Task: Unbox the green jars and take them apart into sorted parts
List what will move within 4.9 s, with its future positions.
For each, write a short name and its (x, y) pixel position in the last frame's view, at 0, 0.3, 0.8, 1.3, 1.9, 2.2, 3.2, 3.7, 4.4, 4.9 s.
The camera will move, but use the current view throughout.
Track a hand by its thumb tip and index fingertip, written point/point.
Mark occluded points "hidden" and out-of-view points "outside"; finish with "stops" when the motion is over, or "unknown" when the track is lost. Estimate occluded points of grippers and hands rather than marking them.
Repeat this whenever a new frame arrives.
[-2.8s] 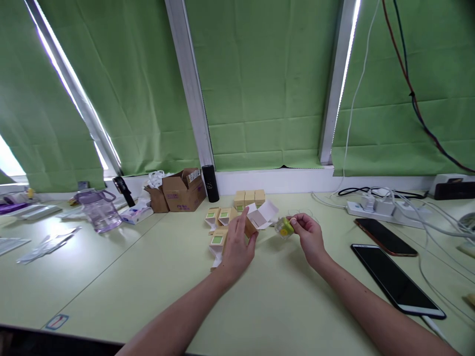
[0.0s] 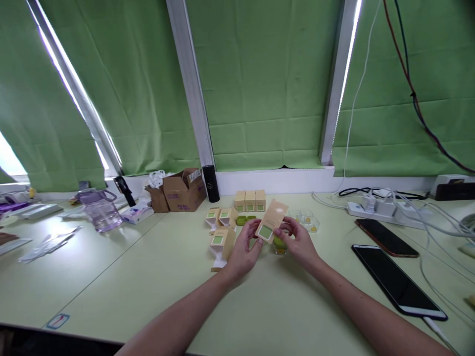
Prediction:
tan carton with green label: (271, 222) (270, 222) (270, 225) (271, 224) (271, 227) (272, 229) (270, 233) (271, 232) (191, 229) (201, 245)
left hand: (266, 237)/(263, 222) (267, 238)/(262, 223) (268, 242)/(262, 225) (260, 235)/(261, 227) (272, 244)/(260, 225) (269, 242)/(263, 225) (256, 235)/(260, 235) (252, 235)/(259, 232) (190, 227)/(177, 238) (201, 243)/(188, 251)
right hand: (274, 229)/(276, 220) (274, 229)/(277, 219) (277, 225)/(278, 219) (280, 223)/(279, 219) (278, 225)/(277, 221) (276, 226)/(279, 220) (292, 219)/(287, 221) (290, 220)/(289, 226) (288, 221)/(286, 227) (287, 222)/(285, 228)

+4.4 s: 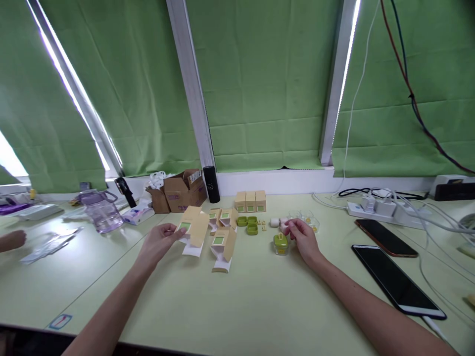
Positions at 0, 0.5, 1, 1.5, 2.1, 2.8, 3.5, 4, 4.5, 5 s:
tan carton with green label: (193, 229) (202, 246) (206, 241) stops
green jar lid with gold top: (280, 239) (280, 239) (280, 239) (280, 239) (280, 239) (277, 238) (274, 228) (276, 226) (270, 229) (269, 229)
clear jar base: (281, 249) (281, 249) (281, 249) (281, 249) (281, 249) (277, 247) (277, 234) stops
left hand: (192, 228)/(179, 238) (202, 244)/(190, 251) (212, 243)/(213, 227) (227, 252)/(231, 241) (245, 246)/(250, 232) (273, 248)/(273, 232) (266, 232)/(267, 224) (268, 235)/(269, 224) (266, 228)/(267, 223) (266, 230)/(265, 223)
right hand: (289, 221)/(287, 227) (288, 222)/(286, 228) (287, 222)/(285, 228) (287, 222)/(285, 228) (288, 222)/(285, 227) (284, 226)/(285, 227) (283, 229)/(276, 230) (285, 226)/(278, 229) (277, 236)/(280, 219) (276, 240)/(278, 218)

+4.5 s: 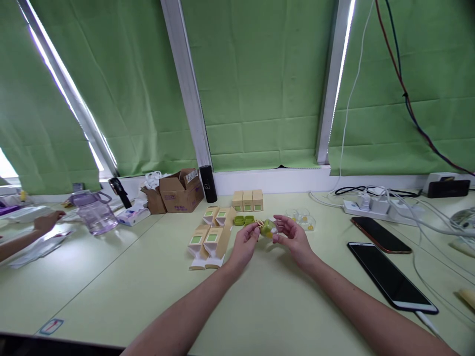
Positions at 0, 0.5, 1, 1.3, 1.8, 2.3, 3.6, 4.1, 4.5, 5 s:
green jar lid with gold top: (266, 228) (264, 229) (265, 232) (267, 235) (265, 233) (256, 227) (258, 232) (258, 233) (260, 235) (269, 228)
clear jar base: (272, 231) (272, 231) (272, 234) (273, 236) (273, 235) (280, 225) (295, 222) (294, 220) stops
white jar insert: hidden hidden hidden hidden hidden (263, 229) (265, 233) (264, 234) (266, 237) (276, 226)
left hand: (262, 228)/(263, 223) (261, 230)/(261, 223) (259, 231)/(261, 230) (259, 234)/(261, 234) (257, 231)/(259, 233) (253, 223)/(249, 228) (258, 226)/(252, 232) (257, 229)/(255, 234) (260, 229)/(258, 236) (255, 223)/(254, 237)
right hand: (273, 235)/(276, 218) (272, 240)/(274, 218) (271, 242)/(270, 223) (269, 244)/(268, 223) (270, 244)/(269, 224) (281, 231)/(280, 228) (301, 226)/(296, 222) (277, 238)/(266, 228) (275, 239)/(265, 233) (276, 227)/(273, 227)

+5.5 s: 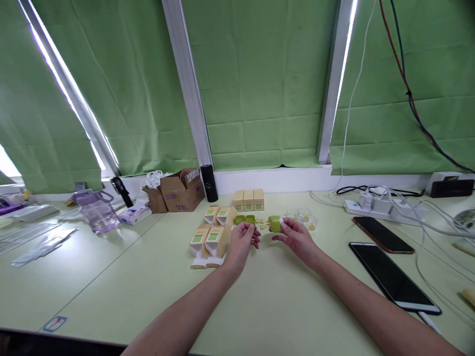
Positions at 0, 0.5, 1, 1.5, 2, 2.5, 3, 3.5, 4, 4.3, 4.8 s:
green jar lid with gold top: (274, 223) (269, 226) (268, 224) (266, 228) (265, 229) (264, 229) (264, 230) (265, 232) (265, 230) (258, 226) (257, 226)
white jar insert: (282, 223) (276, 226) (271, 230) (271, 233) (270, 233) (269, 233) (271, 231) (272, 231) (282, 219) (287, 217) (289, 216)
left hand: (258, 223)/(255, 231) (265, 229)/(258, 219) (267, 230)/(265, 223) (268, 231)/(267, 224) (268, 233)/(267, 226) (266, 233)/(268, 227) (267, 236)/(267, 225) (271, 238)/(268, 225) (267, 236)/(263, 223) (261, 231)/(256, 219) (261, 231)/(255, 218)
right hand: (282, 224)/(278, 223) (276, 229)/(278, 223) (270, 234)/(275, 221) (273, 237)/(267, 223) (272, 237)/(264, 226) (273, 236)/(264, 227) (273, 235)/(269, 226) (272, 234)/(270, 227) (287, 217)/(282, 219) (291, 214)/(286, 216) (287, 216)/(286, 207)

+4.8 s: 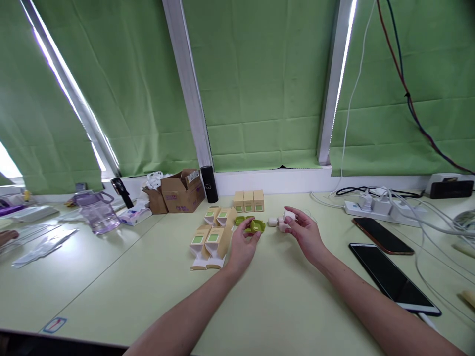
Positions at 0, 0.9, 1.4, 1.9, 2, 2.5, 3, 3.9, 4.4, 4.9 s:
green jar lid with gold top: (258, 226) (257, 225) (258, 227) (258, 227) (259, 227) (258, 226) (263, 229) (267, 232) (270, 235) (272, 232)
white jar insert: (289, 217) (276, 224) hidden hidden hidden (283, 223) (281, 219) stops
left hand: (261, 232)/(255, 218) (260, 232)/(255, 219) (261, 233)/(255, 220) (260, 233)/(255, 220) (260, 233)/(255, 220) (261, 233)/(255, 220) (266, 238)/(260, 224) (260, 233)/(259, 223) (262, 234)/(265, 223) (263, 236)/(267, 231)
right hand: (287, 217)/(286, 208) (279, 229)/(271, 223) (278, 230)/(270, 227) (279, 230)/(269, 224) (279, 230)/(270, 223) (286, 225)/(279, 216) (266, 239)/(265, 224) (268, 240)/(270, 226) (267, 244)/(265, 228) (270, 239)/(271, 222)

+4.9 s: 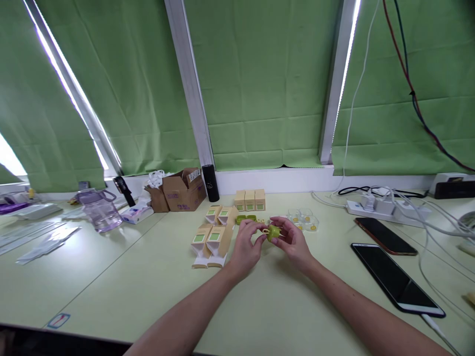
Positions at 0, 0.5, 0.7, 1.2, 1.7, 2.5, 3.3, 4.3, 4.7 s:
left hand: (265, 235)/(268, 230) (264, 234)/(268, 232) (264, 235)/(267, 234) (264, 236)/(266, 235) (264, 237)/(266, 237) (267, 237)/(269, 239) (264, 237)/(268, 231) (262, 237)/(267, 241) (262, 237)/(267, 238)

